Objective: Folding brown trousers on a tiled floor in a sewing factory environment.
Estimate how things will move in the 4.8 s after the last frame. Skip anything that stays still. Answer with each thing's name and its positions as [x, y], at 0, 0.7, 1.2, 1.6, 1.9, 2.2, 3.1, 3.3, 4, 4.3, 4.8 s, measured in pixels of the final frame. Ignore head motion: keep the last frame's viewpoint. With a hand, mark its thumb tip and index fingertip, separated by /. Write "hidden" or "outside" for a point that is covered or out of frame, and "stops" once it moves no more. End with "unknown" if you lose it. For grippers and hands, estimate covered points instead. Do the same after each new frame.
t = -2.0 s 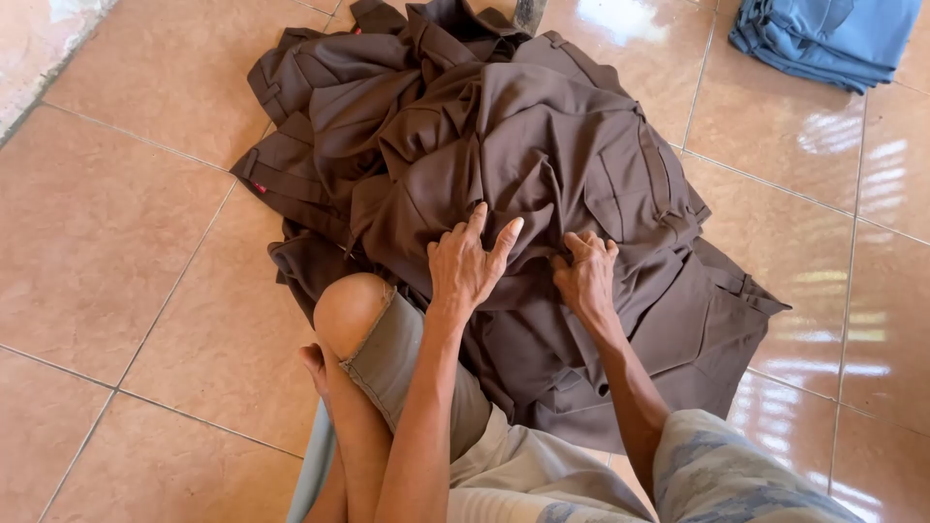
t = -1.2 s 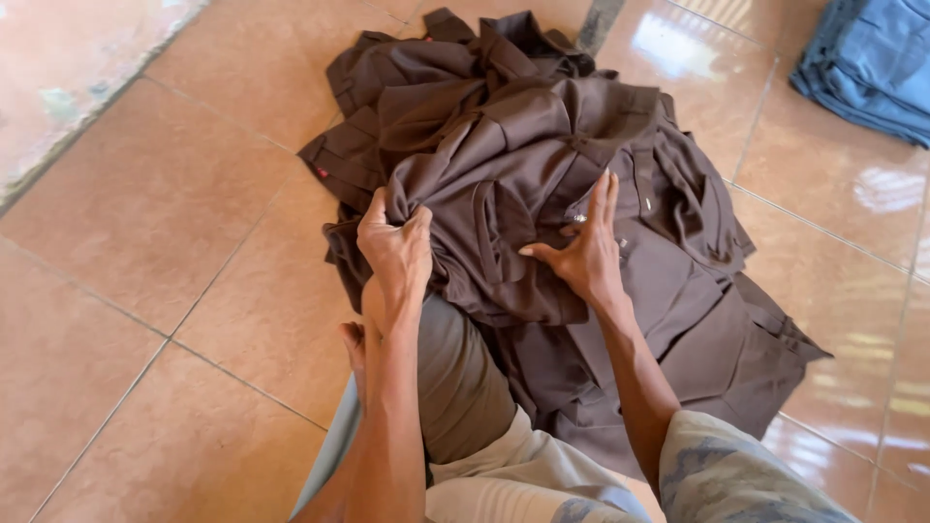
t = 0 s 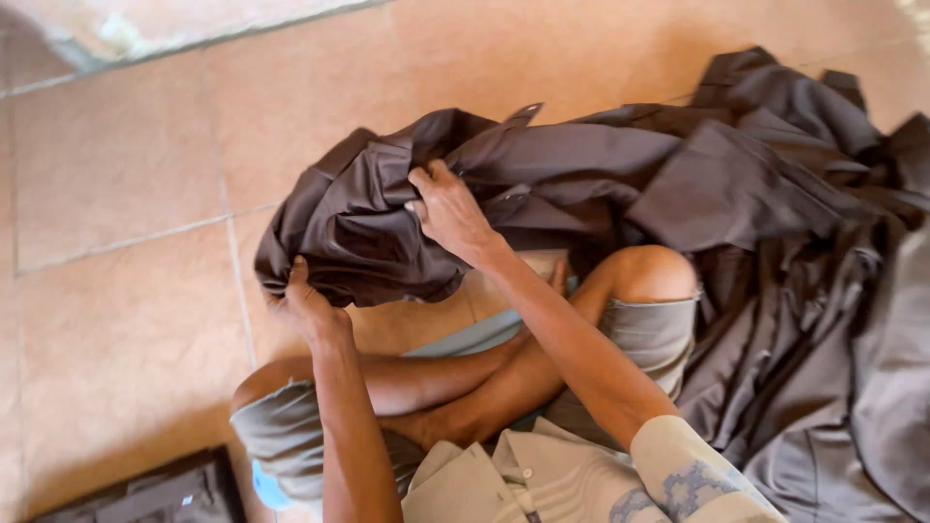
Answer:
brown trousers: [429, 203] [412, 210] [371, 257] [372, 276] [372, 277] [366, 271] [370, 276] [363, 277] [361, 276] [345, 284] [353, 282]
left hand: [299, 259]/[272, 257] [401, 299]/[362, 278] [315, 209]/[293, 162] [384, 294]/[337, 275] [367, 297]/[317, 260] [362, 282]/[369, 261] [436, 296]/[370, 241] [440, 283]/[378, 223] [402, 266]/[346, 220] [436, 262]/[421, 218] [287, 222]/[293, 223]
right hand: [417, 204]/[415, 183] [486, 224]/[496, 201] [359, 353]/[375, 352] [427, 251]/[433, 226] [434, 293]/[438, 258] [417, 286]/[424, 232] [459, 219]/[469, 219] [478, 199]/[482, 218] [452, 250]/[446, 219] [456, 249]/[434, 237] [456, 229]/[458, 207]

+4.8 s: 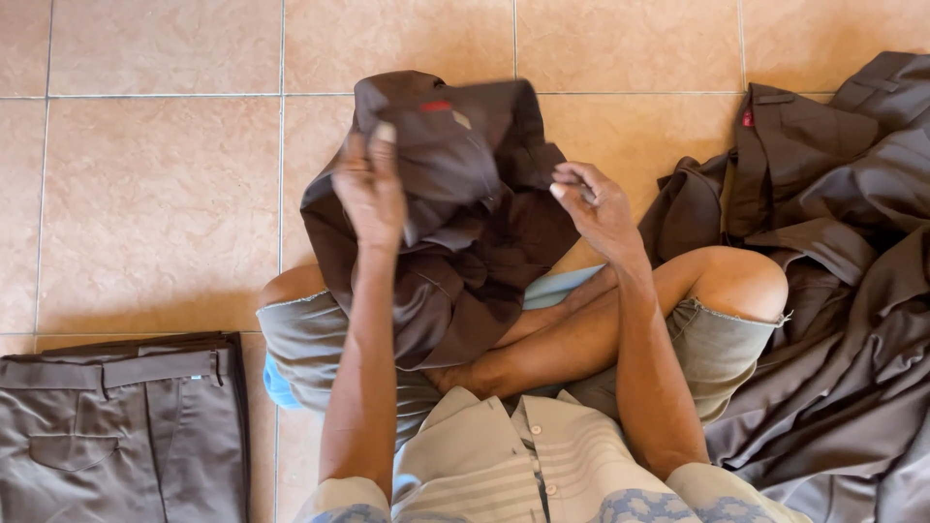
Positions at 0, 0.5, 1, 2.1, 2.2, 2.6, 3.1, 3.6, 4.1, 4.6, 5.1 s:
brown trousers: [436, 218] [439, 206] [445, 213] [457, 215] [457, 214] [446, 220] [439, 214] [423, 218] [422, 221] [417, 189] [452, 143]
left hand: [387, 136]/[390, 138] [292, 146]/[316, 167] [348, 183]/[367, 207] [390, 198]/[403, 217] [388, 199]/[402, 219] [395, 150]/[401, 170] [535, 173]/[542, 166] [537, 171]/[547, 154] [362, 132]/[350, 135] [300, 159]/[295, 174] [252, 205]/[235, 207]
right hand: [555, 190]/[560, 166] [517, 251]/[524, 249] [527, 285]/[535, 270] [603, 275]/[573, 221] [605, 268]/[582, 225] [617, 178]/[614, 204] [568, 210]/[561, 189] [565, 202]/[556, 185] [479, 260]/[495, 240] [500, 265]/[510, 253] [514, 226]/[532, 173]

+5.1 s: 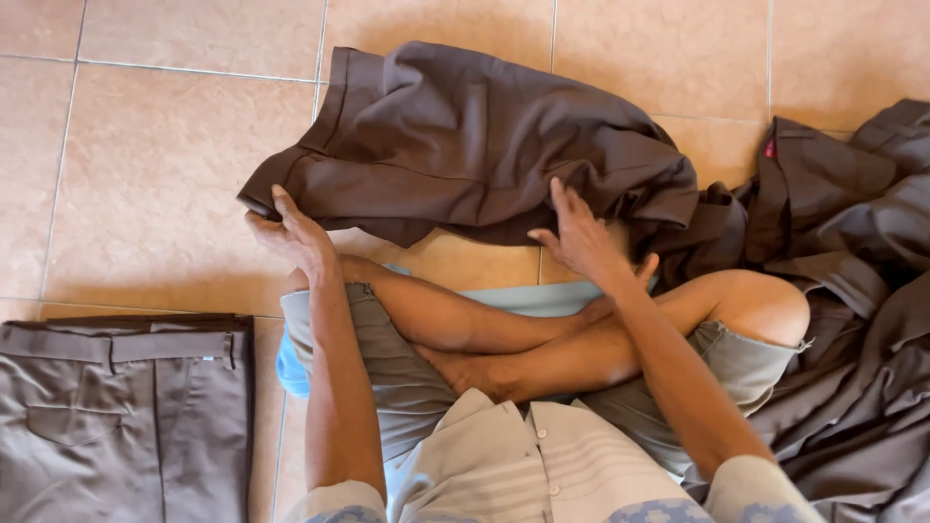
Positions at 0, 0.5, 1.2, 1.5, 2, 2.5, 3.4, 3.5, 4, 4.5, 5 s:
brown trousers: [480, 145] [497, 150] [494, 167] [491, 163] [490, 168] [492, 167] [489, 160] [486, 160] [505, 155] [509, 154] [437, 161]
left hand: [277, 193]/[259, 194] [275, 199]/[257, 208] [260, 202]/[249, 218] [251, 205]/[237, 222] [253, 197]/[241, 210] [252, 202]/[241, 216] [245, 201]/[233, 216] [246, 202]/[232, 217] [518, 200]/[485, 156] [465, 162]/[471, 151] [287, 148]/[282, 140]
right hand: [536, 232]/[557, 181] [562, 249]/[563, 219] [654, 221]/[657, 217] [650, 211]/[651, 213] [576, 227]/[584, 208] [589, 216]/[589, 210] [592, 203]/[593, 199] [587, 210]/[590, 207] [596, 183]/[592, 178] [589, 194]/[595, 165] [607, 197]/[608, 188]

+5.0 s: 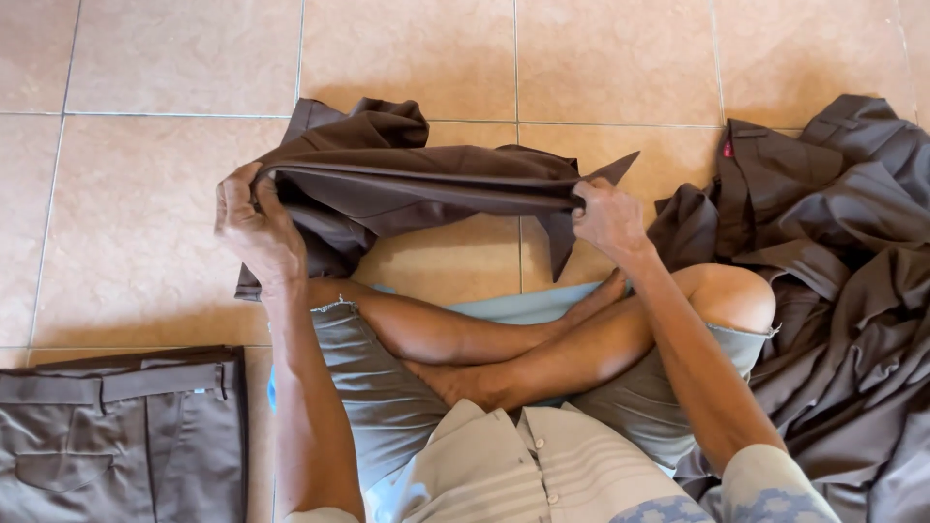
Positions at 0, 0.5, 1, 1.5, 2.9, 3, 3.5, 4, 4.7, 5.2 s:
brown trousers: [414, 182] [437, 129] [445, 179] [425, 173] [412, 181] [417, 186] [407, 181] [406, 182] [367, 177] [427, 169]
left hand: [268, 173]/[263, 166] [259, 85]/[262, 75] [294, 258]/[306, 239] [396, 239]/[381, 205] [402, 262]/[401, 259] [425, 248]/[409, 244] [406, 235]/[375, 208] [449, 263]/[441, 220] [455, 256]/[440, 247] [459, 266]/[462, 224]
right hand: [579, 210]/[579, 201] [698, 112]/[689, 91] [597, 254]/[590, 239] [581, 229]/[580, 209] [618, 210]/[628, 209] [626, 221]/[630, 222] [618, 216]/[625, 218] [627, 193]/[634, 191] [492, 202]/[501, 202] [644, 185]/[687, 177]

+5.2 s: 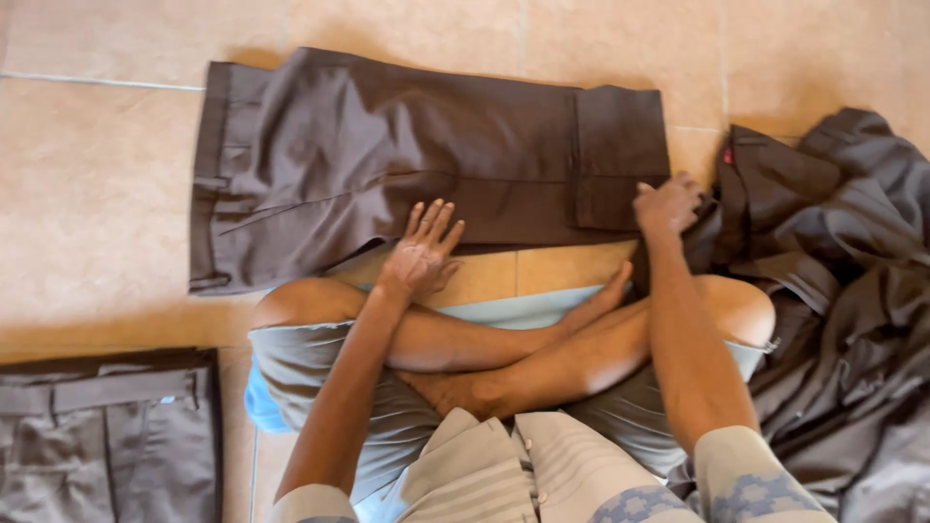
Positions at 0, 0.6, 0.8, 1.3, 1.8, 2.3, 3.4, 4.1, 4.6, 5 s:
brown trousers: [421, 163] [430, 162] [417, 160] [410, 164] [409, 168] [394, 171] [403, 178] [439, 184] [425, 187] [422, 182]
left hand: [456, 268]/[460, 224] [445, 253]/[457, 232] [444, 258]/[456, 233] [469, 256]/[462, 229] [414, 239]/[403, 193] [469, 198]/[439, 190] [429, 212]/[417, 209] [489, 174]/[480, 180] [442, 224]/[429, 222] [438, 225]/[439, 201]
right hand: [643, 185]/[686, 178] [582, 188]/[584, 179] [512, 190]/[501, 165] [613, 170]/[626, 171] [606, 199]/[618, 201] [596, 186]/[602, 207] [577, 201]/[594, 194] [536, 252]/[533, 248] [575, 220]/[564, 233] [613, 200]/[623, 200]

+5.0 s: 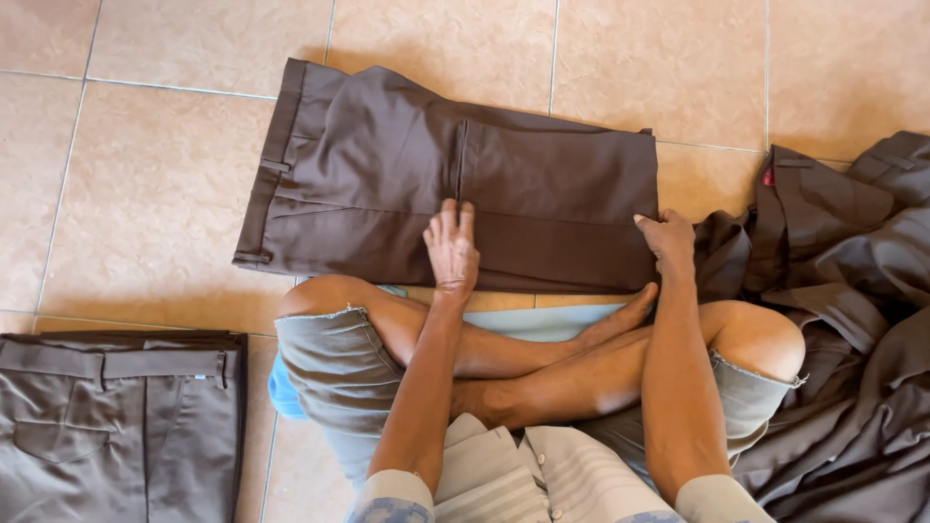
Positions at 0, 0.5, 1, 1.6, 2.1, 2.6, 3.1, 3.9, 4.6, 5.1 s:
brown trousers: [450, 189] [399, 170] [416, 181] [491, 191] [482, 193] [484, 192] [484, 198] [476, 197] [461, 187] [405, 117]
left hand: [463, 231]/[465, 208] [467, 238]/[471, 221] [483, 241]/[494, 244] [461, 226]/[438, 218] [394, 211]/[379, 206] [522, 269]/[494, 211] [545, 289]/[515, 235] [439, 229]/[430, 211] [388, 177]/[373, 160] [476, 160]/[478, 126]
right hand: [641, 218]/[651, 219] [470, 138]/[480, 134] [522, 206]/[527, 211] [595, 216]/[601, 224] [560, 229]/[571, 227] [605, 186]/[605, 178] [580, 148]/[586, 141] [546, 207]/[582, 188] [561, 203]/[590, 190] [573, 198]/[555, 207]

